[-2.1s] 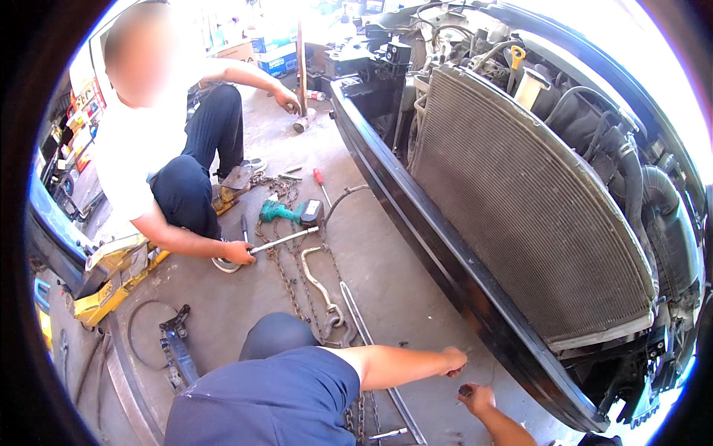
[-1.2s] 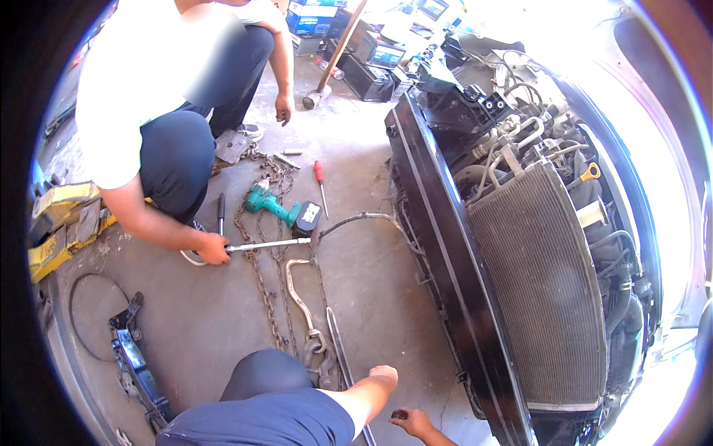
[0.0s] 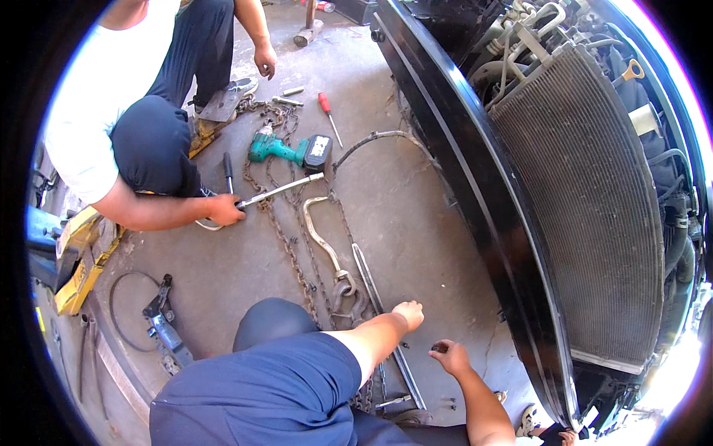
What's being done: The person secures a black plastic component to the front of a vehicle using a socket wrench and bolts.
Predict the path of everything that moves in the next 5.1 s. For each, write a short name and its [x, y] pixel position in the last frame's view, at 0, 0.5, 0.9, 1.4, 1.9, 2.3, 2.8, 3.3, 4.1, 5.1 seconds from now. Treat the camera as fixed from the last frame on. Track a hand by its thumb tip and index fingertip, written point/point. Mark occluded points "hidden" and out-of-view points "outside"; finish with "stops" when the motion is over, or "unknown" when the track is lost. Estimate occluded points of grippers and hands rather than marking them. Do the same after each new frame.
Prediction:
ratchet socket wrench with long extension: [267, 194] [267, 194] [283, 185] [281, 180] [380, 310] [500, 419] [489, 408] [513, 401] [510, 408] [522, 415]
large dark metal washer: [439, 348] [437, 347] [447, 358] [453, 363] [477, 396] [497, 402] [475, 390] hidden hidden hidden
left hand: [412, 322]/[413, 319] [396, 244]/[397, 243] [284, 188]/[269, 180] [284, 178]/[272, 179] [363, 311]/[347, 290] [482, 418]/[469, 412] [500, 397]/[482, 402] [523, 393]/[516, 396] [518, 399]/[515, 400] [538, 396]/[531, 400]
right hand: [429, 353]/[437, 346] [428, 353]/[436, 347] [435, 363]/[443, 358] [444, 371]/[451, 365] [466, 405]/[470, 399] [489, 405]/[490, 400] [467, 391]/[467, 387] [505, 378]/[502, 376] [456, 419]/[463, 419] [511, 426]/[508, 416]

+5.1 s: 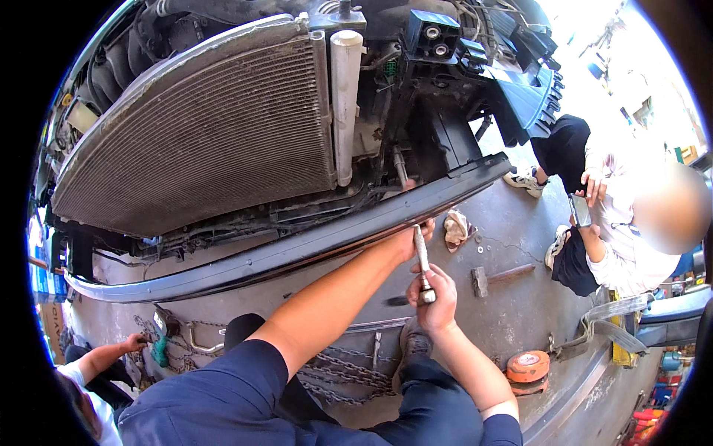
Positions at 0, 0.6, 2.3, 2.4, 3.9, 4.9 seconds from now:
ratchet socket wrench with long extension: [421, 251] [427, 248] [419, 256] [423, 255] [463, 334] [466, 343]
left hand: [428, 203]/[425, 218] [424, 202]/[421, 210] [418, 201]/[425, 208] [417, 204]/[425, 212] [395, 264]/[399, 271] [407, 277]/[402, 278]
right hand: [431, 272]/[414, 269] [443, 265]/[418, 267] [419, 278]/[423, 276] [422, 280]/[424, 279] [469, 362]/[466, 359] [470, 366]/[467, 366]

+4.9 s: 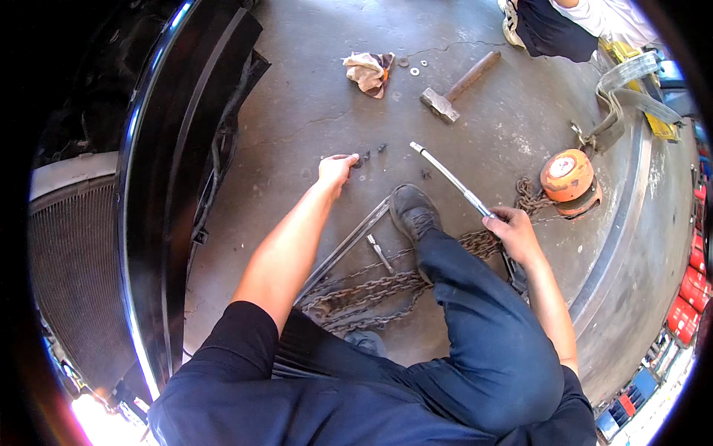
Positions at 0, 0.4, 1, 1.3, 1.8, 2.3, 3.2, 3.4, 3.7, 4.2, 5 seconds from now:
ratchet socket wrench with long extension: [466, 192] [468, 191] [472, 190] [474, 187] [479, 192] [476, 191] [431, 184] [430, 186] [431, 184] [441, 180] [424, 183]
large dark metal washer: [355, 163] [357, 161] hidden hidden hidden hidden [333, 136] [331, 133] [327, 129] [330, 131] [305, 133]
short dark bolt: [424, 174] [424, 174] [424, 174] [424, 174] [419, 168] [413, 162] [333, 137] [329, 136] [322, 133] [325, 132] [293, 140]
left hand: [358, 157]/[356, 162] [358, 157]/[355, 161] [352, 164]/[347, 164] [351, 162]/[350, 161] [427, 183]/[429, 171] [411, 152]/[411, 156] [325, 134]/[340, 133] [319, 129]/[332, 129] [313, 127]/[323, 124] [319, 129]/[323, 128] [291, 129]/[306, 129]
right hand: [487, 220]/[486, 218] [490, 219]/[490, 217] [492, 216]/[491, 215] [493, 214]/[491, 215] [497, 218]/[495, 218] [500, 221]/[496, 220] [487, 226]/[477, 224] [483, 233]/[476, 223] [492, 237]/[478, 229] [504, 231]/[486, 227] [495, 240]/[486, 230]

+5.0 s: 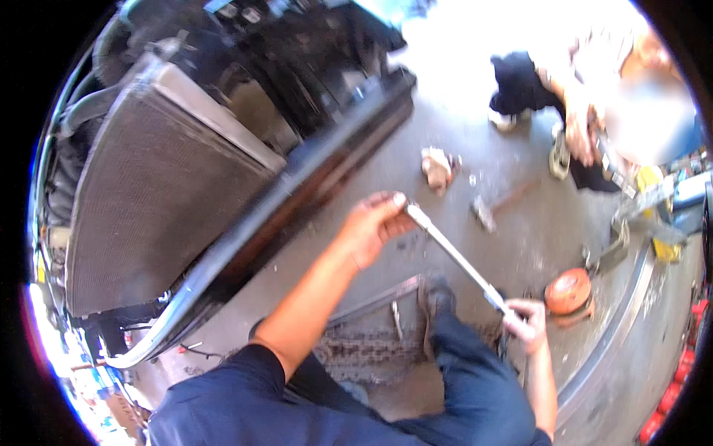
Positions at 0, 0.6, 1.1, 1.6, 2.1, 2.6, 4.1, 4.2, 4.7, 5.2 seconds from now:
ratchet socket wrench with long extension: [468, 270] [470, 163] [420, 125] [431, 120] [441, 118] [436, 117] [416, 133] [419, 134] [431, 115] [432, 117]
large dark metal washer: [405, 203] [365, 48] hidden hidden hidden hidden hidden hidden hidden hidden
short dark bolt: [409, 206] [366, 46] [349, 29] [353, 28] [356, 26] [348, 26] hidden hidden hidden hidden
left hand: [399, 196]/[406, 200] [356, 42]/[371, 47] [342, 39]/[361, 32] [352, 47]/[361, 31] [349, 48]/[363, 32] [341, 44]/[357, 30] [353, 32]/[376, 41] [355, 31]/[377, 42] [363, 33]/[378, 45] [362, 33]/[377, 44]
right hand: [507, 322]/[501, 315] [522, 260]/[511, 229] [445, 185]/[447, 163] [465, 176]/[449, 160] [480, 171]/[462, 158] [469, 166]/[452, 154] [439, 158]/[410, 150] [450, 157]/[413, 152] [487, 149]/[441, 135] [484, 148]/[447, 128]

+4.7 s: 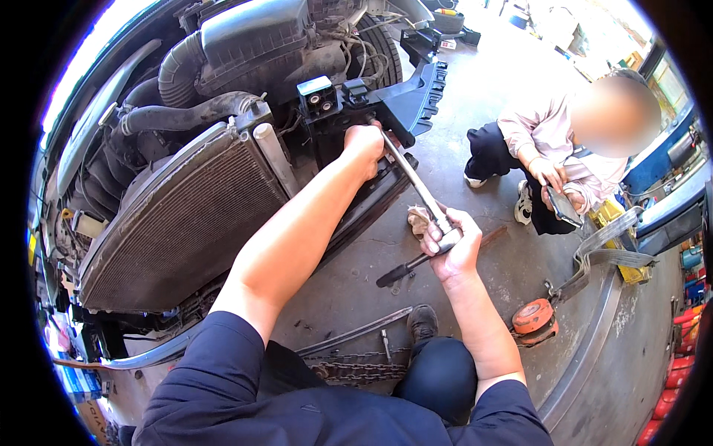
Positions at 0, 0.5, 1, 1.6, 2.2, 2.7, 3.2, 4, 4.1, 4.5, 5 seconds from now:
right hand: [453, 210]/[425, 202] [451, 210]/[429, 198] [460, 212]/[432, 201] [439, 220]/[427, 205] [448, 225]/[425, 218] [454, 228]/[429, 223] [448, 220]/[431, 214] [441, 220]/[431, 208] [454, 218]/[434, 209] stops

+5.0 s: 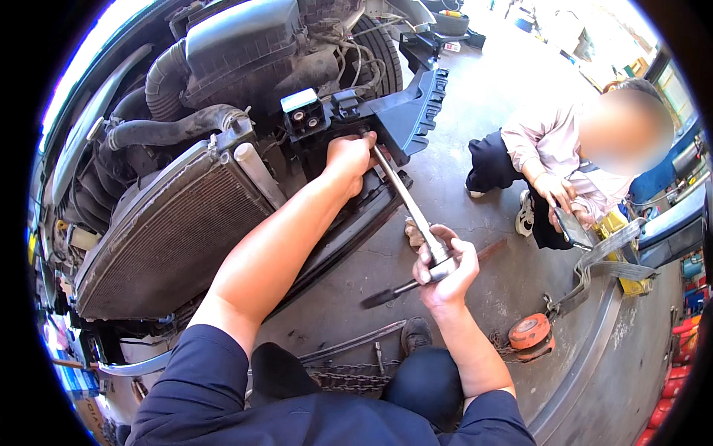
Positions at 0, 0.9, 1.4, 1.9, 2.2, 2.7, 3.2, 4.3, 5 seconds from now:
ratchet socket wrench with long extension: [412, 209] [402, 210] [408, 218] [420, 219] [458, 260] [464, 312] [456, 315] stops
large dark metal washer: hidden hidden hidden hidden [368, 172] [371, 338] [408, 327] [395, 345] [356, 313]
short dark bolt: hidden hidden hidden hidden [363, 164] [393, 268] [409, 328] [398, 348] [432, 327]
left hand: [374, 133]/[378, 141] [370, 131]/[376, 140] [363, 129]/[372, 136] [359, 126]/[366, 134] [368, 171]/[364, 169] [376, 343]/[379, 336] [403, 335]/[403, 320] [396, 344]/[393, 341] [358, 319]/[355, 313]
right hand: [454, 241]/[434, 231] [440, 244]/[427, 230] [431, 253]/[422, 233] [441, 263]/[432, 245] [502, 302]/[486, 289] [464, 335]/[467, 326] [430, 322]/[429, 315] [406, 350]/[399, 346] [438, 326]/[434, 322]

